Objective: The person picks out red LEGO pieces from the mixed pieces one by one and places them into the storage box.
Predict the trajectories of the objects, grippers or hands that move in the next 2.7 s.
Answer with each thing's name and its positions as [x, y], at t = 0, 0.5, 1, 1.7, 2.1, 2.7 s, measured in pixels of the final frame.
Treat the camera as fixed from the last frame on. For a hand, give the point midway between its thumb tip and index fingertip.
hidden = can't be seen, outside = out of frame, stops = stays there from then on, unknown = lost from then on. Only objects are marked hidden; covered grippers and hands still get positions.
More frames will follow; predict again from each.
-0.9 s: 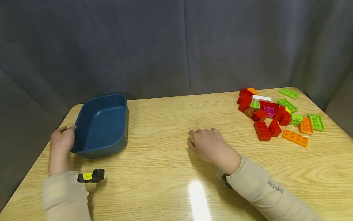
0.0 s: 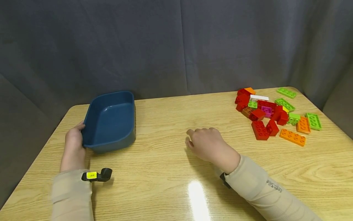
blue plastic storage box: [110, 122] [128, 118] [148, 117] [171, 119] [179, 119] hidden
left hand: [92, 122] [111, 117] [130, 114] [150, 115] [159, 116] unknown
right hand: [189, 137] [188, 135] [189, 133] [199, 127] [208, 122] unknown

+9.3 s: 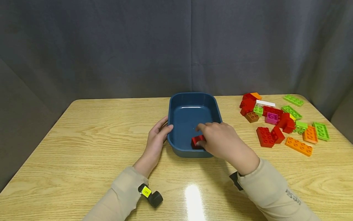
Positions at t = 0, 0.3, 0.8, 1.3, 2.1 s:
right hand: [197, 136] [198, 133] [211, 121] [231, 115] unknown

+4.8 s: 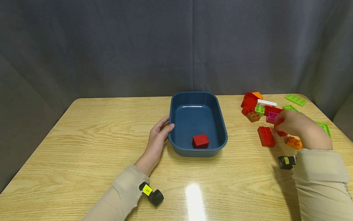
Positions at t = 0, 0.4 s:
small red LEGO brick: [280, 130] [277, 110]
right hand: [271, 126] [269, 112]

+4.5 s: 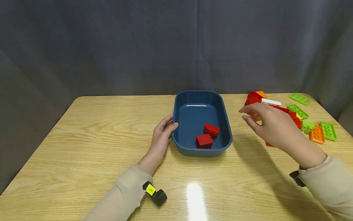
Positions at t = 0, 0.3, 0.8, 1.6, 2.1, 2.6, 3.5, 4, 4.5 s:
long red LEGO brick: [269, 144] [269, 144] [269, 144] [271, 136] [271, 136] [269, 135] [253, 121] [244, 109] [228, 102]
right hand: [238, 116] [252, 123] [259, 131] [259, 135] [259, 135] [258, 135] [243, 121] [234, 110] [220, 102]

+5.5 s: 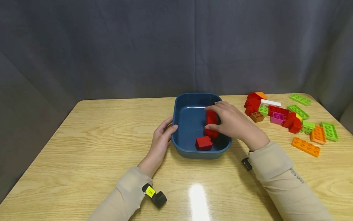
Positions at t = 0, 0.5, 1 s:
right hand: [206, 119] [208, 117] [222, 106]

